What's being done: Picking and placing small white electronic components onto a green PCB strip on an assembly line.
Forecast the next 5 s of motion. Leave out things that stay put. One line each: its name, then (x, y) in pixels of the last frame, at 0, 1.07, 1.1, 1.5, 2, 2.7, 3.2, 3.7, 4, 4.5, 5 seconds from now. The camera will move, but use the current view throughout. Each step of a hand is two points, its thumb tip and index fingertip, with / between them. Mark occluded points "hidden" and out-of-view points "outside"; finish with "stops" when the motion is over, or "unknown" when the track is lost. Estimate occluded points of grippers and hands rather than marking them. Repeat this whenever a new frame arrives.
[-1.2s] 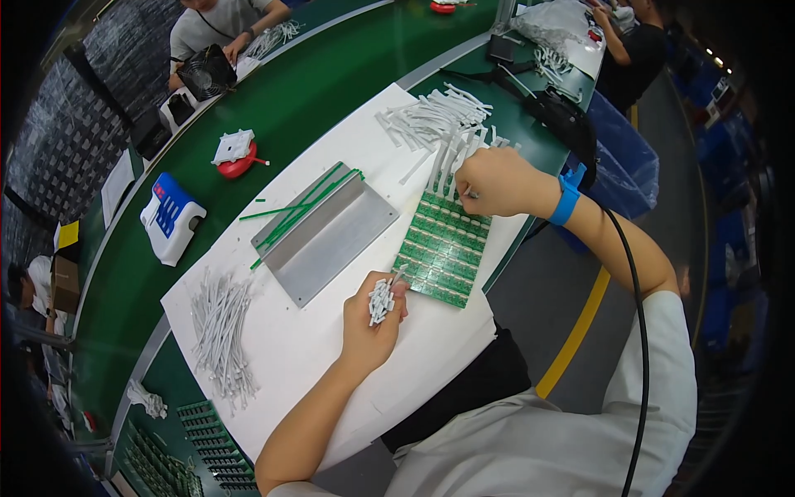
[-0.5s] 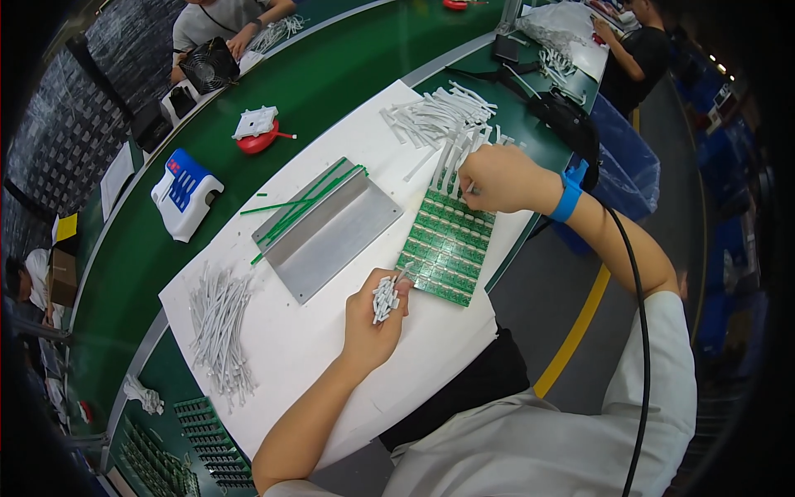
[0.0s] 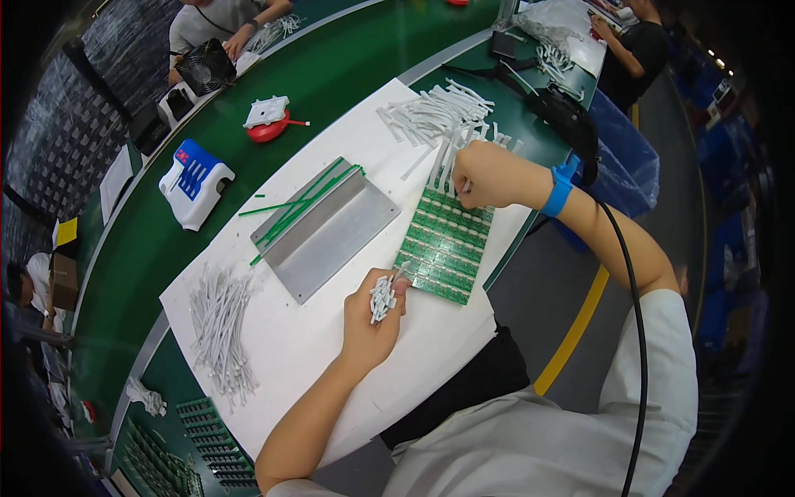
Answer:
bundle of white ribbon cables: (383, 298) (384, 298) (385, 298) (388, 298) (388, 301) (385, 298) (368, 288) (381, 299) (378, 297) (370, 294) (371, 292)
white ribbon cable: hidden (475, 234) (487, 221) (488, 194) (472, 189) (473, 191) hidden hidden hidden hidden hidden
white ribbon cable: hidden hidden hidden hidden hidden hidden hidden hidden (404, 296) (487, 228) (510, 207)
left hand: (403, 286)/(404, 285) (404, 290)/(411, 276) (405, 291)/(411, 277) (412, 288)/(412, 276) (413, 290)/(413, 277) (410, 291)/(399, 265) (392, 279)/(387, 277) (405, 286)/(407, 286) (384, 277)/(405, 285) (374, 274)/(390, 282) (389, 278)/(395, 282)
right hand: (469, 197)/(466, 190) (474, 212)/(468, 214) (480, 205)/(474, 209) (486, 200)/(484, 194) (482, 197)/(483, 190) (475, 201)/(481, 191) (480, 200)/(482, 175) (419, 303)/(418, 276) (414, 301)/(413, 287) (490, 212)/(475, 222) (494, 208)/(496, 210)

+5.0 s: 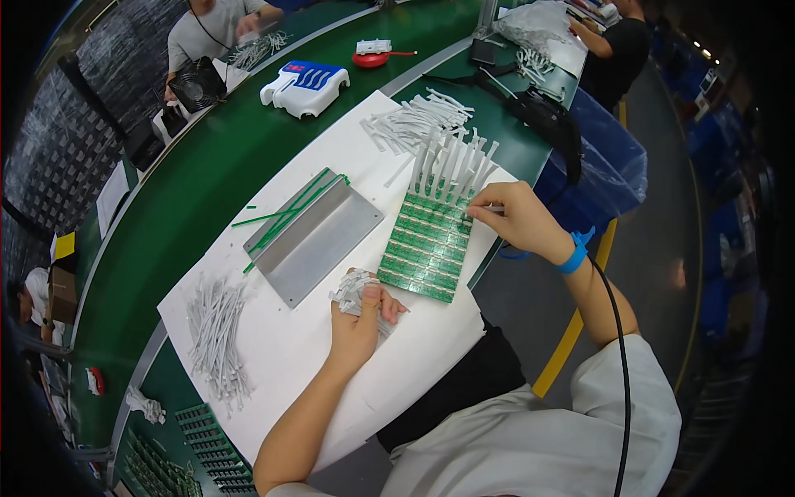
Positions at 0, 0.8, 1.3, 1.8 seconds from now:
white ribbon cable: (489, 209) (471, 199) stops

